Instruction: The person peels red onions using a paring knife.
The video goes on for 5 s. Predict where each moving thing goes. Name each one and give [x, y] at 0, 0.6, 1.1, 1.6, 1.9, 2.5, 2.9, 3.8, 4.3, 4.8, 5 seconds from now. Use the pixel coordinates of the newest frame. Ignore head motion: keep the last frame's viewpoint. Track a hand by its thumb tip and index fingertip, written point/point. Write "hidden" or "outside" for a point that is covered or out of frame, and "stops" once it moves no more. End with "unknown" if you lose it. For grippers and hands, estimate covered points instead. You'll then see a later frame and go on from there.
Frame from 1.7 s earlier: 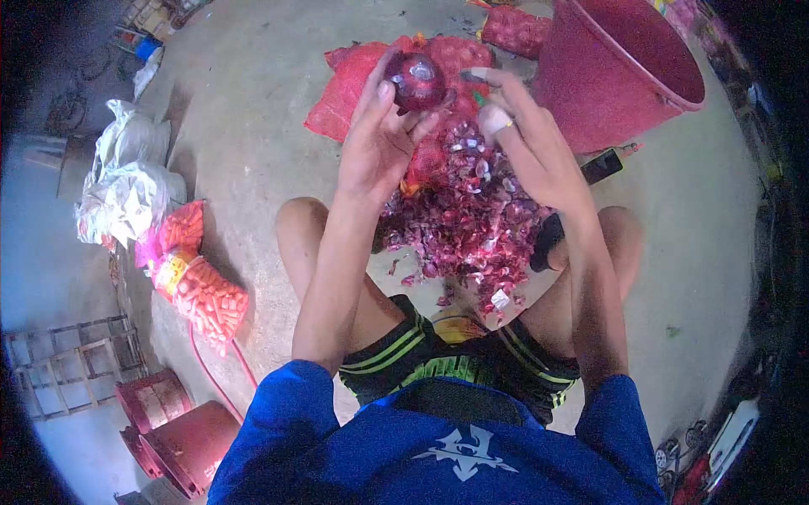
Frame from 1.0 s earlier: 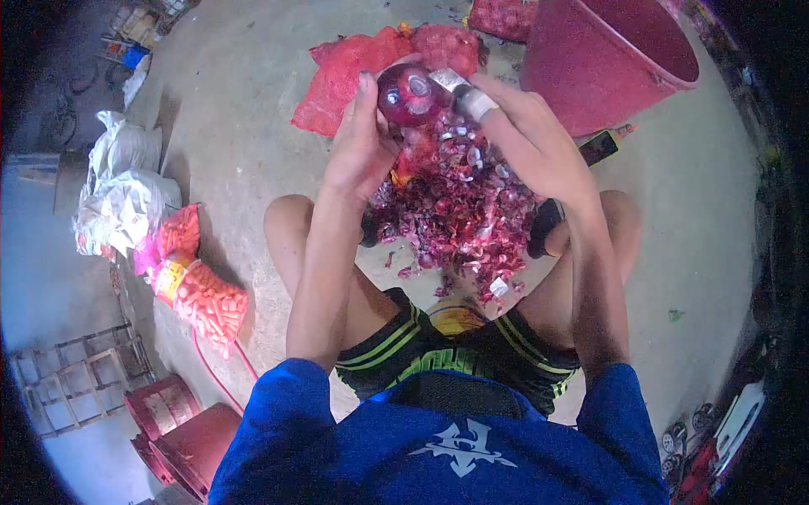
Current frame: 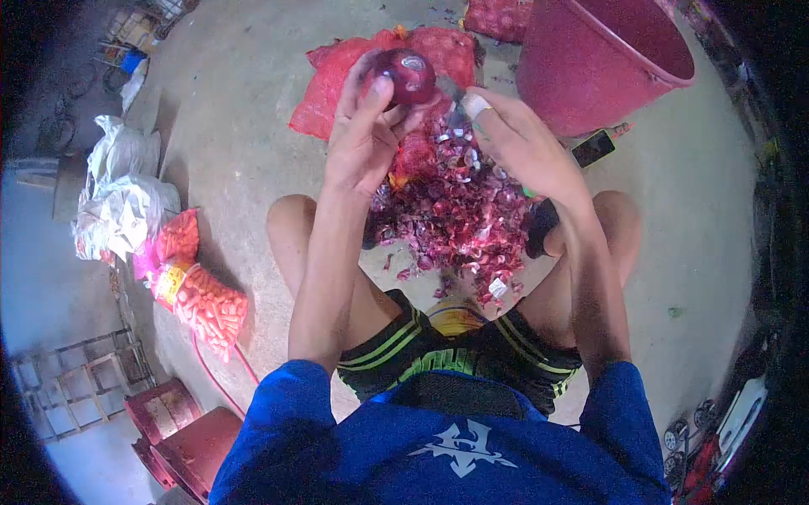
green-handled paring knife: [465, 109] [481, 127] [473, 136] [478, 144] [467, 81] [448, 92] [495, 51] [581, 167] [582, 133] [571, 114] [556, 108]
large red onion: [403, 80] [411, 79] [404, 80] [375, 77] [375, 77] [392, 83] [403, 97] hidden hidden hidden hidden
small red onion: hidden hidden hidden hidden hidden hidden hidden hidden hidden [348, 79] [329, 67]
partly empty red mesh onion sack: [331, 86] [331, 86] [331, 86] [331, 86] [331, 86] [331, 86] [331, 86] [331, 86] [353, 96] [367, 84] [345, 83]
left hand: [375, 78]/[381, 54] [406, 97]/[384, 50] [425, 103]/[382, 53] [389, 98]/[385, 71] [399, 100]/[349, 58] [390, 98]/[368, 61] [372, 100]/[397, 68] [402, 88]/[389, 76] [362, 83]/[362, 71] [353, 83]/[357, 66] [341, 83]/[345, 58]
right hand: [473, 106]/[462, 114] [468, 96]/[468, 127] [456, 101]/[463, 131] [466, 100]/[445, 136] [479, 102]/[461, 64] [472, 109]/[445, 67] [507, 69]/[496, 28] [592, 187]/[582, 150] [589, 157]/[574, 117] [574, 142]/[564, 105] [558, 141]/[549, 97]

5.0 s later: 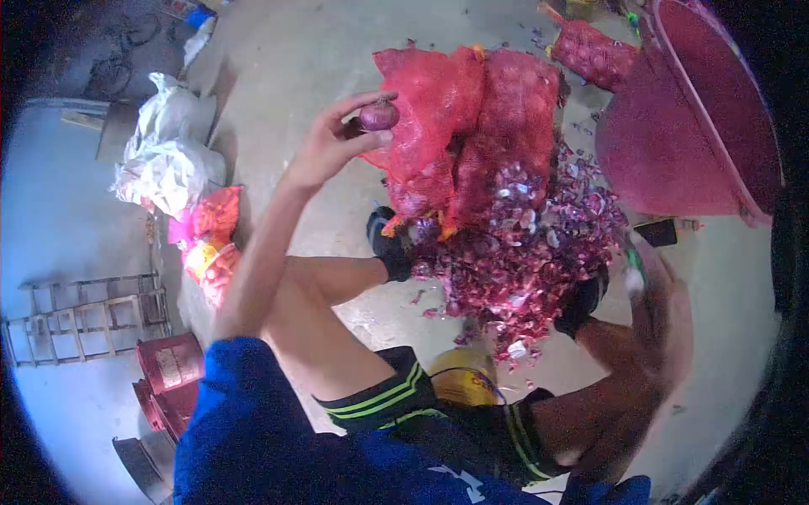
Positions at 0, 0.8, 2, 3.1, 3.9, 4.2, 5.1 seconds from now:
green-handled paring knife: [633, 258] [448, 316] [518, 301] [555, 284] [499, 260] [561, 199] [553, 240]
small red onion: [378, 116] [408, 265] [480, 257] [454, 231] [467, 226] [458, 258] [486, 259]
left hand: [390, 141]/[400, 106] [424, 299]/[394, 231] [477, 286]/[473, 228] [459, 277]/[455, 174] [483, 267]/[461, 190] [456, 311]/[459, 205] [477, 299]/[490, 203]
right hand: [618, 297]/[632, 241] [458, 330]/[444, 259] [515, 317]/[511, 260] [559, 293]/[555, 218] [506, 282]/[501, 232] [561, 235]/[562, 185] [552, 269]/[556, 211]

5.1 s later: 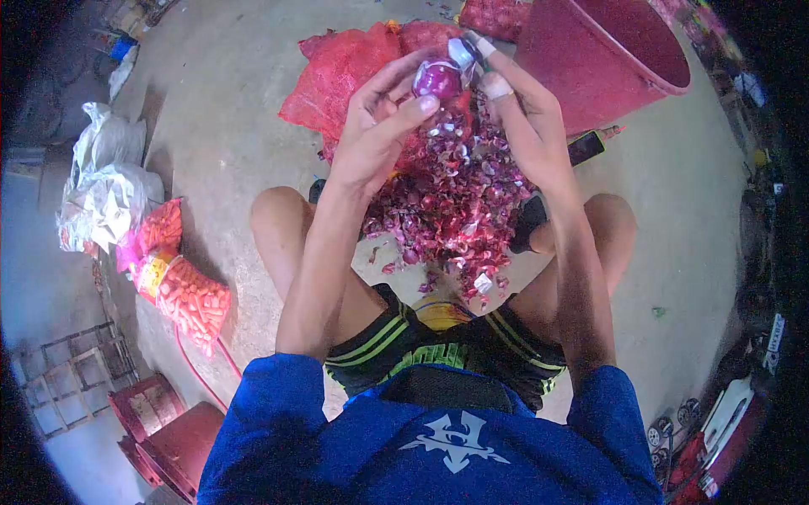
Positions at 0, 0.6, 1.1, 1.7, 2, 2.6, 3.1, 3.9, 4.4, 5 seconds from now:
green-handled paring knife: [480, 68] [463, 102] [475, 85] [512, 100] [424, 109] [444, 57] [404, 105] [459, 76] [475, 61] [454, 93]
small red onion: [437, 82] [423, 85] [436, 80] [402, 88] [388, 94] [368, 95] [369, 99] [394, 73] [412, 79] [416, 78]
left hand: [439, 102]/[430, 53] [436, 104]/[415, 62] [440, 99]/[428, 55] [405, 96]/[404, 58] [405, 101]/[381, 76] [377, 113]/[360, 68] [386, 106]/[359, 79] [412, 93]/[387, 50] [431, 101]/[393, 37] [429, 100]/[401, 56]
right hand: [487, 85]/[476, 53] [471, 120]/[457, 63] [481, 95]/[462, 55] [505, 73]/[499, 32] [439, 123]/[417, 57] [454, 79]/[441, 41] [426, 118]/[390, 77] [468, 87]/[465, 33] [475, 86]/[464, 43] [464, 113]/[462, 42]

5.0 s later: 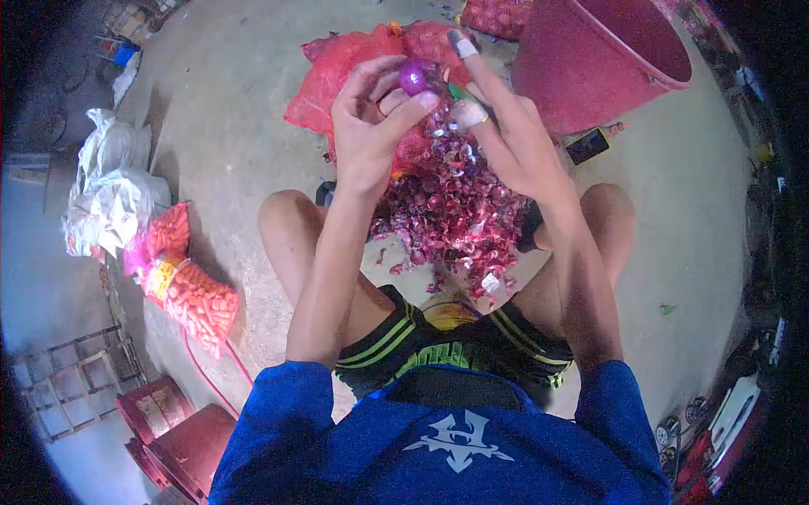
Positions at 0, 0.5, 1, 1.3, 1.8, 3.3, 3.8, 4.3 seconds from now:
green-handled paring knife: [456, 92] [534, 135] [576, 165] [580, 163] [556, 140] [558, 147] [565, 143] [542, 126]
small red onion: [418, 78] [456, 128] hidden hidden hidden hidden hidden hidden
partly empty red mesh onion sack: [335, 76] [335, 76] [335, 76] [361, 66] [361, 73] [363, 109] [385, 88] [420, 55]
left hand: [431, 100]/[403, 57] [450, 159]/[454, 90] [506, 30]/[486, 11] [356, 83]/[349, 74] [391, 79]/[382, 75] [356, 104]/[352, 94] [361, 131]/[357, 114] [363, 87]/[359, 73]
right hand: [466, 112]/[462, 42] [514, 100]/[509, 76] [571, 175]/[573, 136] [585, 176]/[581, 137] [550, 153]/[549, 120] [562, 159]/[554, 114] [566, 152]/[564, 118] [538, 137]/[533, 108]

